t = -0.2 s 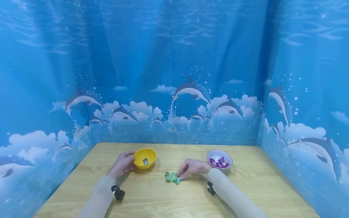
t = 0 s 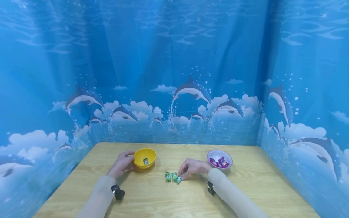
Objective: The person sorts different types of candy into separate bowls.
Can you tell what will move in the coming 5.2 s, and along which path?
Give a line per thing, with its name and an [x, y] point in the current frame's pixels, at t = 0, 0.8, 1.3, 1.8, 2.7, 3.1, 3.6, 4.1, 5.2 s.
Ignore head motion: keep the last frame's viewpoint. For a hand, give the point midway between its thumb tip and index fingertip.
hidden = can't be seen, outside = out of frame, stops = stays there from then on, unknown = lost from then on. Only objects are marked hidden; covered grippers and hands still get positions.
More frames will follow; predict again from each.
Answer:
green wrapped candy: [179, 180] [181, 181] [181, 181] [180, 179] [166, 163] [156, 158] [152, 157] [152, 157] [147, 161]
right hand: [180, 178] [182, 180] [182, 181] [182, 179] [167, 165] [156, 161] [152, 159] [153, 158] [164, 164]

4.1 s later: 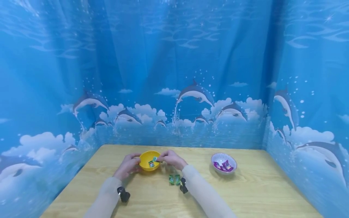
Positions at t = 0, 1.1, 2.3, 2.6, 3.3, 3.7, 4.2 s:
green wrapped candy: [178, 180] [178, 180] [178, 179] [178, 178] [179, 177] [176, 174] [173, 172]
right hand: [157, 161] [167, 166] [176, 177] [176, 179] [177, 177] [175, 173] [172, 170]

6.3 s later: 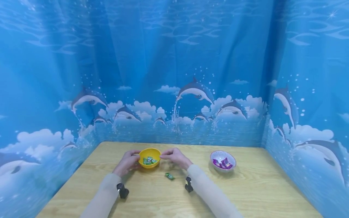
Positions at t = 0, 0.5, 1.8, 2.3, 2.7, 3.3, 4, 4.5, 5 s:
green wrapped candy: [170, 176] [170, 176] [169, 176] [170, 178] [171, 177] [170, 172] [166, 167] [163, 162] [158, 158]
right hand: [160, 157] [164, 161] [166, 174] [166, 177] [168, 177] [169, 170] [165, 165] [163, 160] [159, 157]

